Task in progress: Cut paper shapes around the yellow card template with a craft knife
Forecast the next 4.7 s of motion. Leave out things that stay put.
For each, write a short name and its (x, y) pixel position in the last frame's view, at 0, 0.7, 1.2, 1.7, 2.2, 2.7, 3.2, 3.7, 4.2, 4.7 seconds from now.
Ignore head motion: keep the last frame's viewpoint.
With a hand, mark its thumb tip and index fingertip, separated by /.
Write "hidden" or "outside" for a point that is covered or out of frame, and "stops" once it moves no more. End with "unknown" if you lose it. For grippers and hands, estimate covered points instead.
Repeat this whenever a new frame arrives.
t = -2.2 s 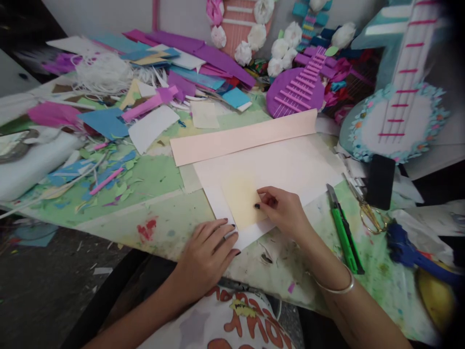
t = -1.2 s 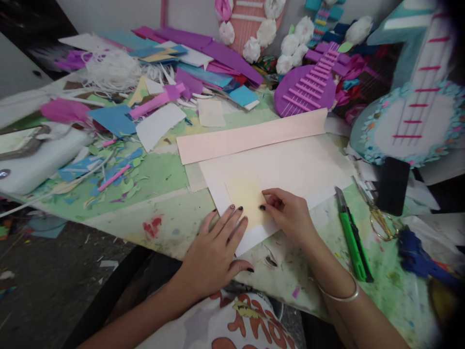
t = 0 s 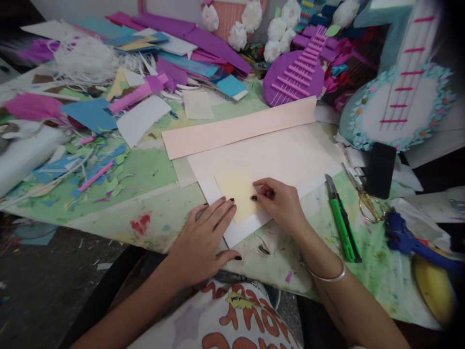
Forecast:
left hand: (239, 249)/(238, 208) (240, 247)/(240, 208) (240, 247)/(238, 208) (238, 247)/(237, 208) (237, 248)/(237, 209) (237, 246)/(237, 207) (238, 246)/(237, 208) (236, 246)/(237, 208) (245, 250)/(238, 208) (248, 202)/(247, 182)

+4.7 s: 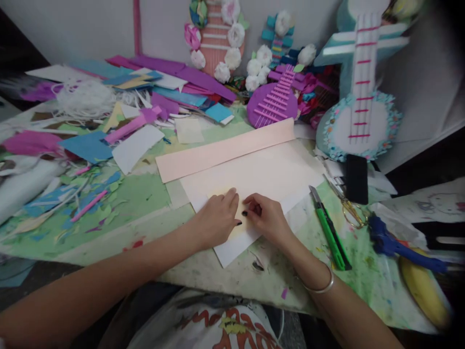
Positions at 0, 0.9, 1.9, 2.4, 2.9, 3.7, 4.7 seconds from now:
green and black craft knife: (329, 231) (336, 219) (287, 206) (277, 207) (273, 211) (308, 189) (272, 181)
right hand: (250, 211)/(243, 205) (328, 213)/(335, 219) (288, 204)/(284, 174) (279, 204)/(275, 175) (274, 212)/(271, 177) (282, 181)/(278, 181) (241, 182)/(239, 178)

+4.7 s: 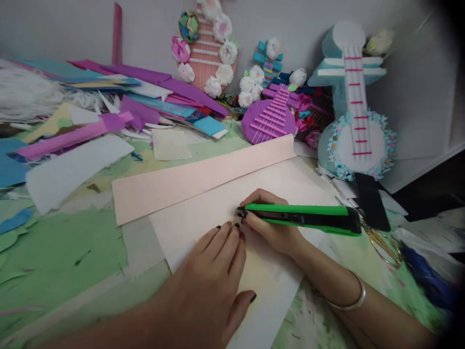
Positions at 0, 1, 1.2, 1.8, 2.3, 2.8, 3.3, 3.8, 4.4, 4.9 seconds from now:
green and black craft knife: (299, 216) (300, 223) (301, 223) (301, 225) (303, 224) (304, 224) (304, 224) (305, 227) (307, 229) (310, 230)

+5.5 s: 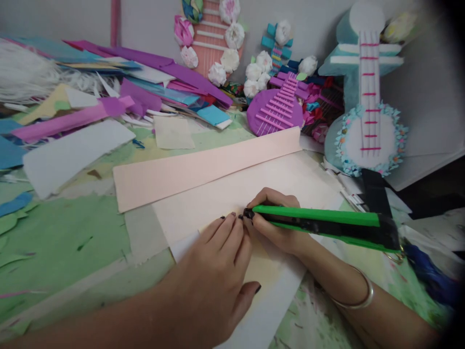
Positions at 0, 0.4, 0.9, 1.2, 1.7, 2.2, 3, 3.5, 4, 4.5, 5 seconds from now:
green and black craft knife: (320, 224) (322, 226) (324, 225) (324, 223) (326, 226) (327, 244) (329, 248) (332, 250) (336, 256) (340, 261) (342, 265)
right hand: (256, 214)/(252, 213) (256, 216)/(253, 215) (257, 218)/(256, 217) (257, 218)/(255, 217) (258, 220)/(256, 218) (260, 226)/(258, 223) (260, 226)/(258, 225) (263, 228)/(260, 226) (264, 230)/(261, 228) (264, 232)/(263, 231) (266, 233)/(264, 233)

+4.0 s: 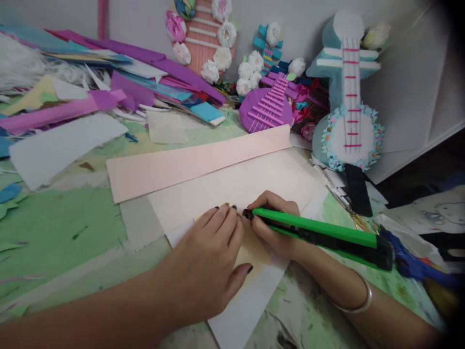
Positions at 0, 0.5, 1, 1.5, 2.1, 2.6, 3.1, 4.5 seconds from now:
green and black craft knife: (318, 235) (321, 238) (322, 242) (324, 246) (328, 246) (336, 255) (337, 260) (353, 283)
left hand: (251, 262)/(243, 220) (251, 261)/(245, 222) (250, 262)/(245, 222) (250, 262)/(245, 224) (249, 262)/(246, 228) (248, 261)/(247, 230) stops
right hand: (256, 217)/(253, 216) (256, 219)/(254, 217) (257, 220)/(256, 220) (260, 223)/(256, 222) (263, 226)/(258, 225) (266, 229)/(260, 228) (265, 231)/(261, 229) (273, 239)/(267, 239)

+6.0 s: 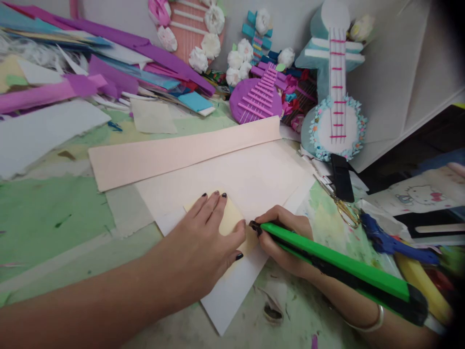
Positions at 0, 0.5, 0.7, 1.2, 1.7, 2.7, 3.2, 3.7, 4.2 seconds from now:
green and black craft knife: (336, 266) (339, 270) (343, 277) (356, 287) (359, 295) (350, 269) (311, 240) (318, 255) (331, 271)
left hand: (237, 247)/(242, 224) (237, 247)/(242, 225) (236, 248)/(242, 225) (238, 248)/(242, 224) (237, 248)/(242, 225) (238, 249)/(240, 222) (240, 248)/(235, 217) stops
right hand: (264, 230)/(259, 229) (267, 233)/(261, 232) (269, 235)/(263, 233) (273, 240)/(265, 238) (276, 245)/(268, 243) (268, 229)/(265, 225) (252, 218)/(249, 213) (255, 225)/(252, 219) (264, 233)/(260, 230)

